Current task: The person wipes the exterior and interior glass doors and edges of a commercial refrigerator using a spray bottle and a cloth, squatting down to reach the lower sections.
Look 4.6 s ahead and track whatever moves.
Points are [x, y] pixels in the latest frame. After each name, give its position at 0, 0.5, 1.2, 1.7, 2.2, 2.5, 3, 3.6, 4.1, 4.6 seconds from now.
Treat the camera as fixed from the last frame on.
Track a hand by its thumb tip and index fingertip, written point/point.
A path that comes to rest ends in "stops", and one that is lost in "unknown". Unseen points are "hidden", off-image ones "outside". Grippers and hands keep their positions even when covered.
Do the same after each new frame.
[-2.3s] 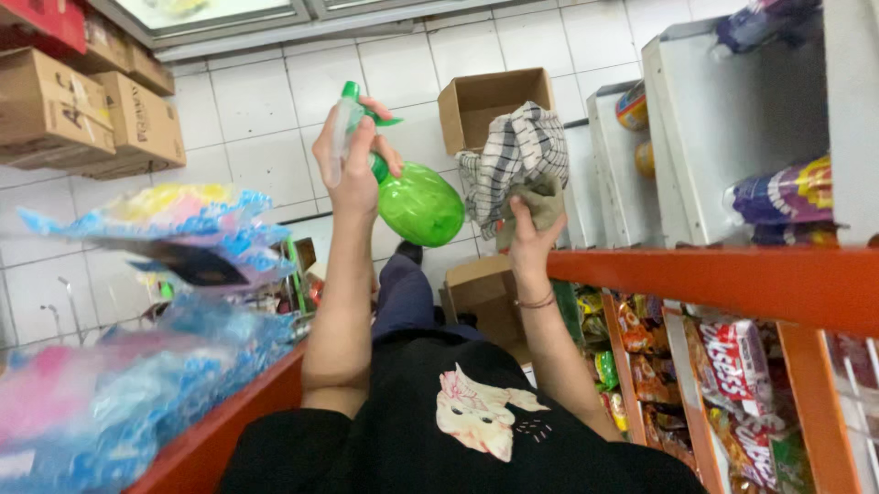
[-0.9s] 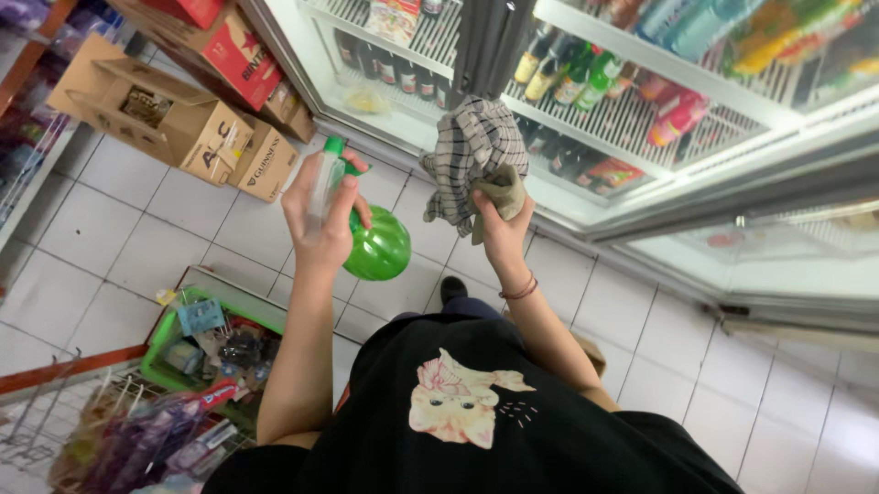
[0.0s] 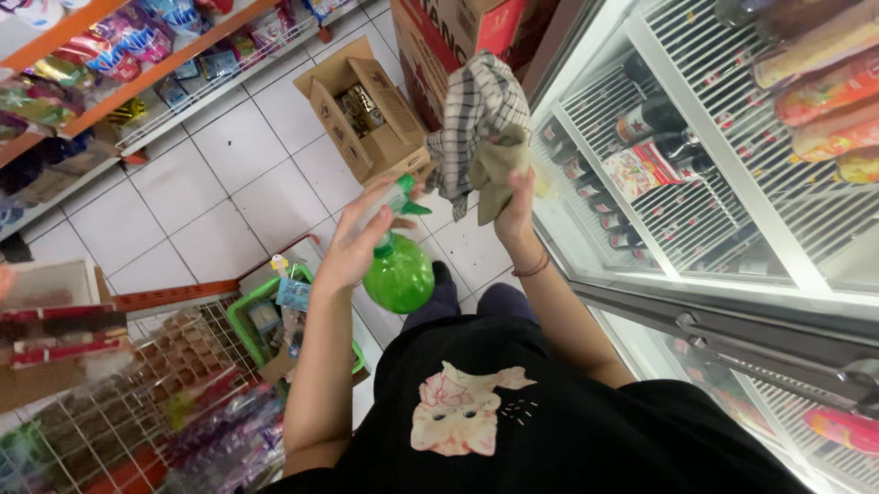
green spray bottle: [396, 263] [393, 80] outside [593, 18] outside outside outside [665, 384] [597, 248] [564, 30]
black and white checkered cloth: [474, 117] outside outside stops
olive green cloth: [500, 167] [480, 27] outside outside stops
left hand: [391, 206]/[414, 183] [401, 3]/outside outside outside unknown
right hand: [516, 174]/[502, 142] [488, 7]/[482, 12] [478, 11]/outside [498, 132]/[659, 77] [838, 320]/outside outside [758, 469]/outside [584, 329]/[644, 344] [528, 245]/[606, 243] [561, 118]/[605, 82]

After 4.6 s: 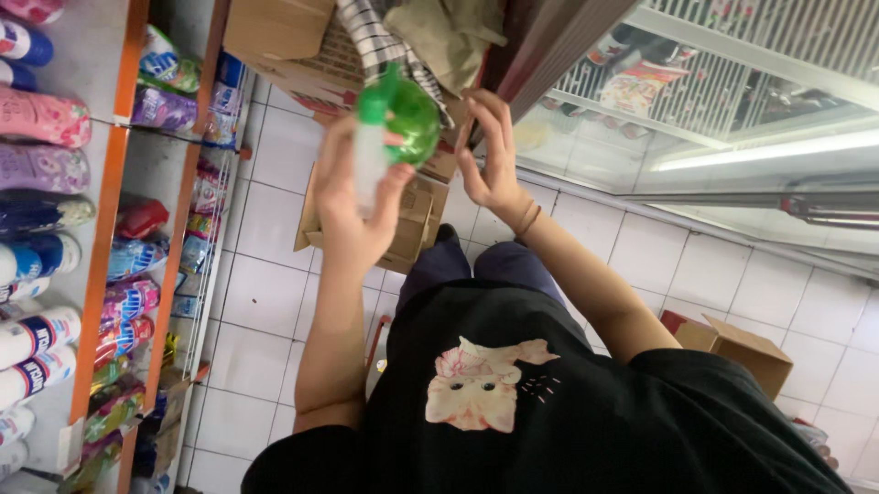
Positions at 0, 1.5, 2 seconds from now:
green spray bottle: [396, 126] outside outside
olive green cloth: [446, 34] [476, 68] [777, 218]
left hand: [406, 164]/[390, 134] [399, 100]/[307, 49] [632, 185]/[679, 144]
right hand: [461, 149]/[471, 99] [542, 28]/[535, 34] outside

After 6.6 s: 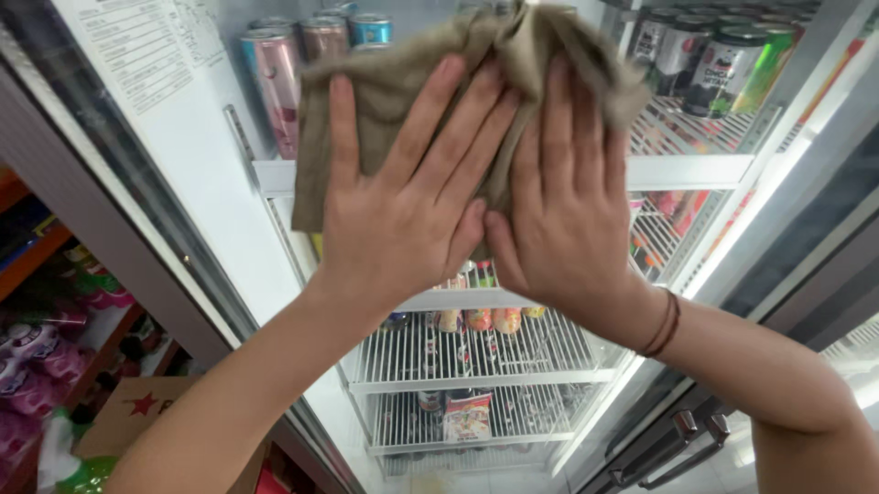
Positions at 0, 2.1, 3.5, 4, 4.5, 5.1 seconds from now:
olive green cloth: [460, 103] [407, 346] hidden [587, 348] [570, 295] [440, 351]
left hand: [489, 176]/[512, 74] [413, 361]/[413, 337] unknown
right hand: [494, 187]/[546, 83] [419, 362]/[423, 335] unknown

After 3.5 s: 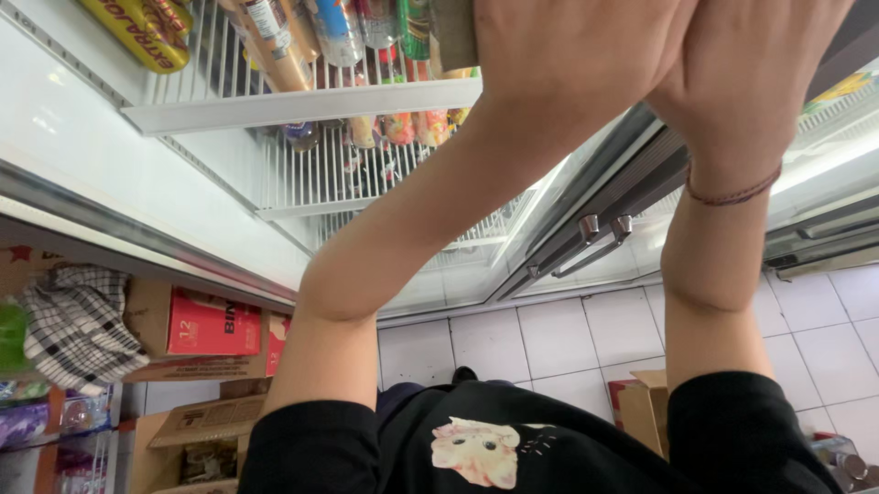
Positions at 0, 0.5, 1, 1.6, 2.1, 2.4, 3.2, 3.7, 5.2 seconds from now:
olive green cloth: hidden [518, 185] [502, 119] [349, 203] [401, 240] [364, 267] [333, 293] [313, 309] [363, 320]

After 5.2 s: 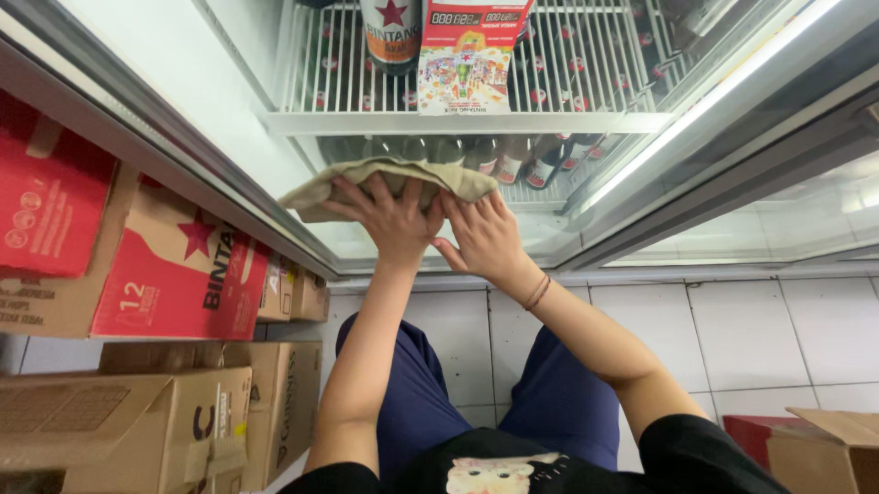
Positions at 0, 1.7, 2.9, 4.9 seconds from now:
olive green cloth: [391, 181] outside outside [520, 211]
left hand: [442, 191]/[421, 164] outside [830, 140]/outside [557, 213]/[531, 182]
right hand: [432, 240]/[446, 184] [772, 180]/[875, 166] [790, 259]/outside [564, 307]/[564, 290]

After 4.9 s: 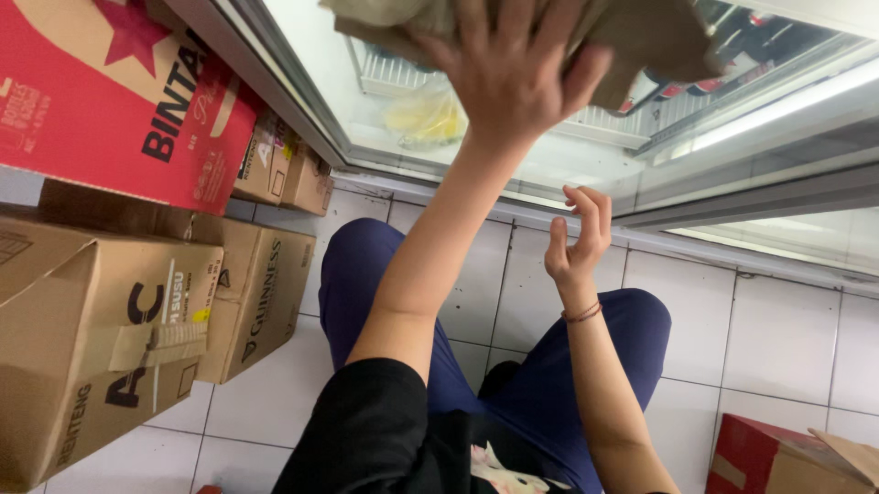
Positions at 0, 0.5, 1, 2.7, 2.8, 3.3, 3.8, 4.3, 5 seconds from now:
olive green cloth: [549, 30] [390, 114] [354, 44] [505, 1] outside [542, 153] [634, 134] [531, 184] [576, 211]
left hand: [607, 45]/outside [435, 120]/[358, 86] [374, 33]/outside [628, 58]/[674, 4] [706, 45]/outside [550, 162]/[578, 152] [653, 154]/[671, 139] [547, 200]/[548, 181] [555, 193]/[574, 157]
right hand: [559, 214]/[566, 190] [511, 214]/[511, 191] [455, 217]/[452, 194] [627, 249]/[636, 231] [628, 249]/[639, 231] [635, 240]/[644, 225] [636, 239]/[645, 222] [627, 248]/[634, 229] [617, 225]/[566, 194]

